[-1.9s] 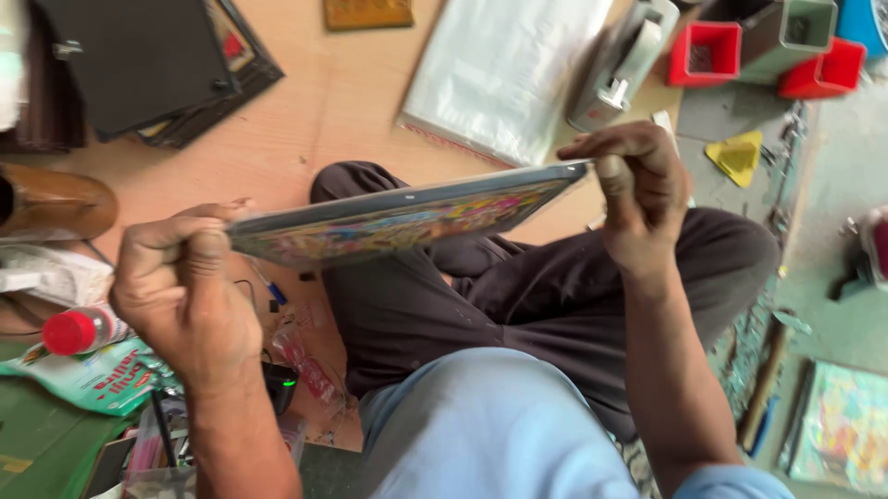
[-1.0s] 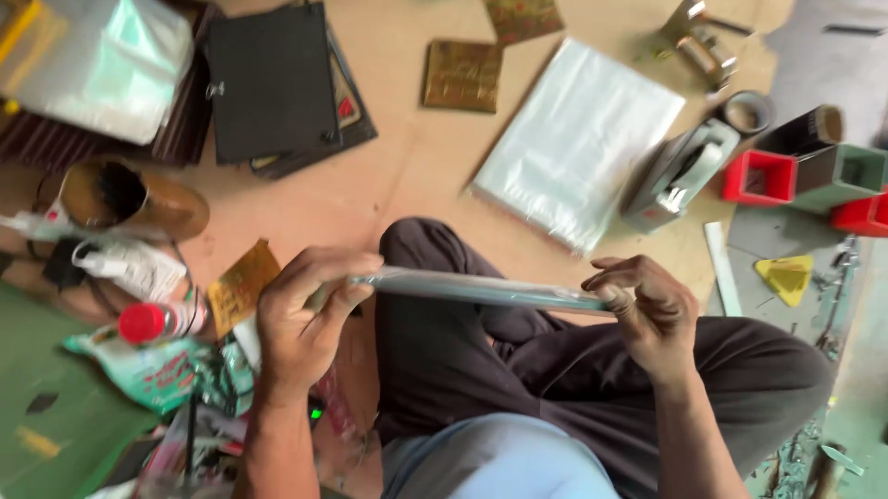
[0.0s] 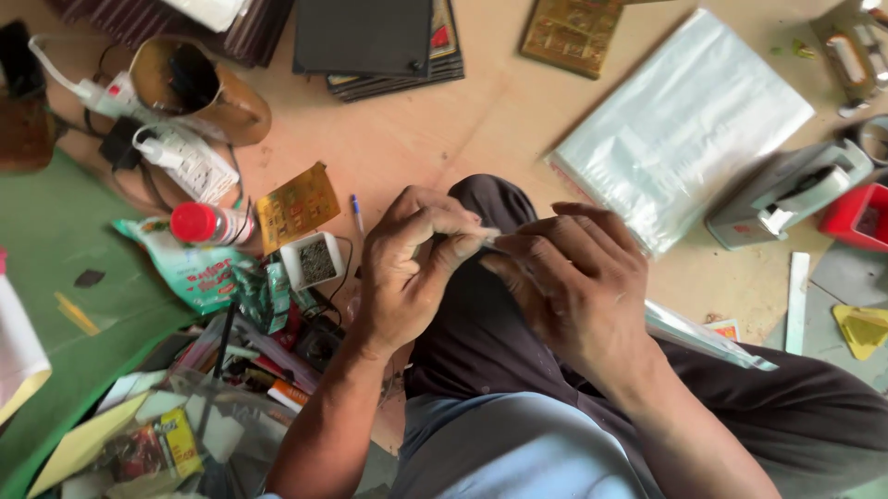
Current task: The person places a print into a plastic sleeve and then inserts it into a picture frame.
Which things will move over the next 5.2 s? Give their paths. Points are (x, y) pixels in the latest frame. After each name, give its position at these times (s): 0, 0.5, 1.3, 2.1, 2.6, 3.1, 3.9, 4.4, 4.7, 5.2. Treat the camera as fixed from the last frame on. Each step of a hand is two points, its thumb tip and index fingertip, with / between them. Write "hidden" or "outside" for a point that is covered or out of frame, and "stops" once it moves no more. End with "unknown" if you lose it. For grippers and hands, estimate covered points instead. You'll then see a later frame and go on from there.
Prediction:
framed deity picture in clear plastic sleeve: (610, 295) (593, 281) (587, 305) (527, 330) (531, 327) (559, 343) (542, 350) (530, 362) (522, 347) (559, 357)
left hand: (480, 236)/(477, 228) (489, 217)/(493, 221) (454, 185)/(465, 200) (412, 206)/(410, 223) (423, 211)/(418, 228) (448, 196)/(453, 206) (459, 210)/(459, 202) (449, 218)/(470, 215) (435, 217)/(469, 218) (473, 204)/(487, 216)
right hand: (491, 264)/(510, 237) (511, 236)/(529, 234) (771, 277)/(771, 272) (770, 225)/(782, 222) (768, 236)/(752, 239) (735, 212)/(727, 219) (477, 251)/(493, 243) (468, 258)/(485, 270) (471, 261)/(492, 276) (488, 260)/(531, 279)

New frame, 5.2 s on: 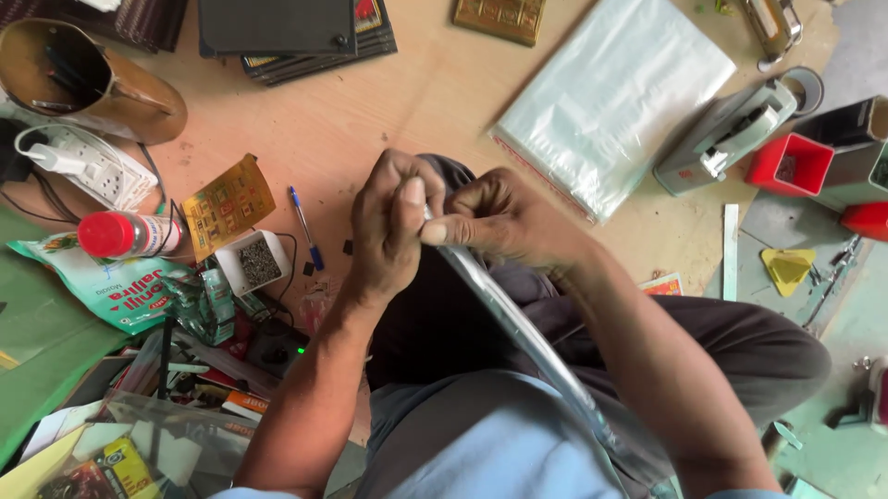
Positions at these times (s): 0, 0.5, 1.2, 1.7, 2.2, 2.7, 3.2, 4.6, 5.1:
framed deity picture in clear plastic sleeve: (516, 326) (439, 255) (417, 247) (394, 247) (393, 249) (402, 230) (406, 218) (513, 275) (472, 204)
left hand: (408, 179)/(426, 190) (255, 126)/(292, 157) (494, 292)/(491, 257) (434, 283)/(434, 251) (449, 296)/(446, 261) (485, 291)/(487, 266) (494, 295)/(493, 268) unknown
right hand: (433, 237)/(480, 250) (619, 359)/(593, 302) (580, 285)/(588, 292) (735, 172)/(724, 174) (708, 179)/(699, 182) (670, 169)/(659, 179) (527, 307)/(563, 292) (538, 291)/(550, 280) (553, 309)/(575, 280)

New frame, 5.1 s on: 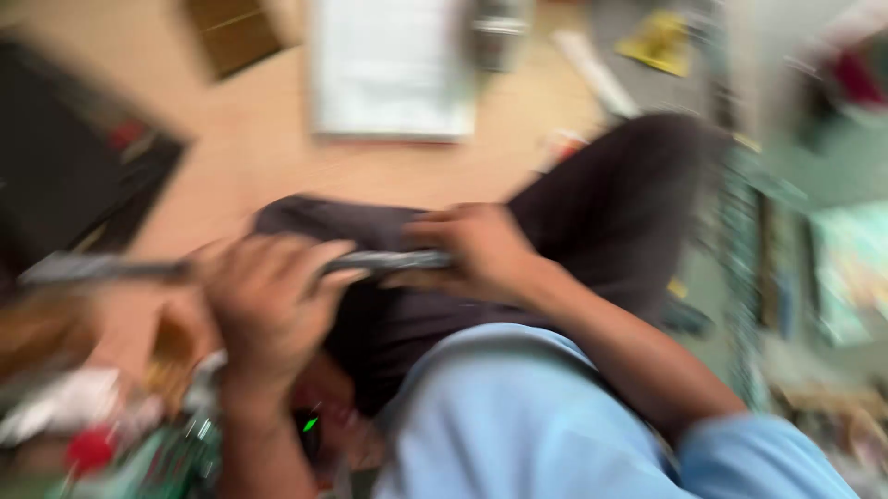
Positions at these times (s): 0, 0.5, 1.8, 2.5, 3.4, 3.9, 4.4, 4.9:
framed deity picture in clear plastic sleeve: (250, 266) (259, 259) (878, 282) (860, 272) hidden hidden hidden hidden
black-backed framed deity picture: (62, 152) (62, 152) hidden hidden outside outside outside (240, 298)
right hand: (403, 288)/(415, 247) (395, 298)/(398, 237) (873, 341)/(870, 339) (851, 341)/(845, 346) (626, 179)/(637, 163) (614, 176)/(625, 159) (450, 139)/(422, 149) (382, 205)/(382, 182)

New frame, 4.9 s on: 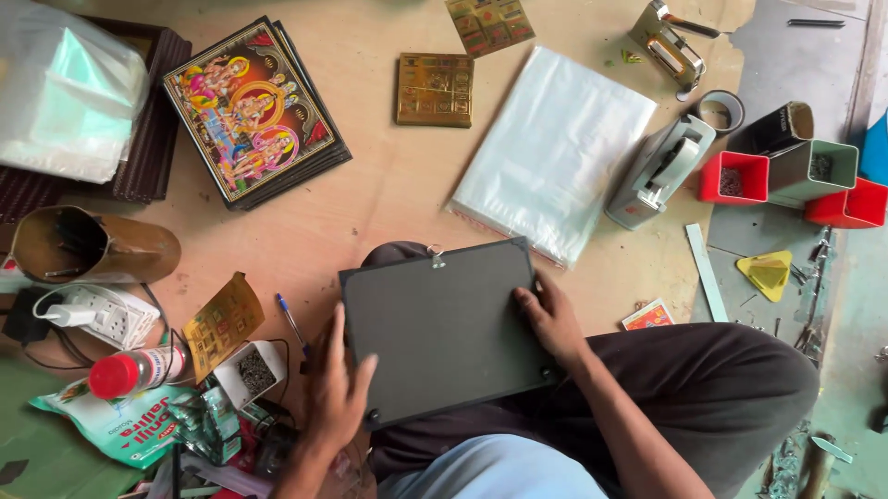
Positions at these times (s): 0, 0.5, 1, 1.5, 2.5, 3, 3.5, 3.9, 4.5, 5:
black-backed framed deity picture: (447, 333) (361, 344) (475, 366) (529, 268) (405, 325) (423, 337) (426, 342) stops
left hand: (369, 361)/(338, 319) (290, 373)/(275, 351) (462, 362)/(377, 264) (470, 252)/(457, 244) (350, 367)/(345, 375) (357, 361)/(352, 345) (363, 362)/(353, 345) (362, 363)/(352, 345) stops
right hand: (518, 291)/(520, 270) (426, 299)/(447, 252) (530, 387)/(454, 316) (691, 277)/(649, 243) (543, 232)/(547, 232) (522, 244)/(526, 226) (524, 236)/(528, 237) (520, 232)/(527, 235) stops

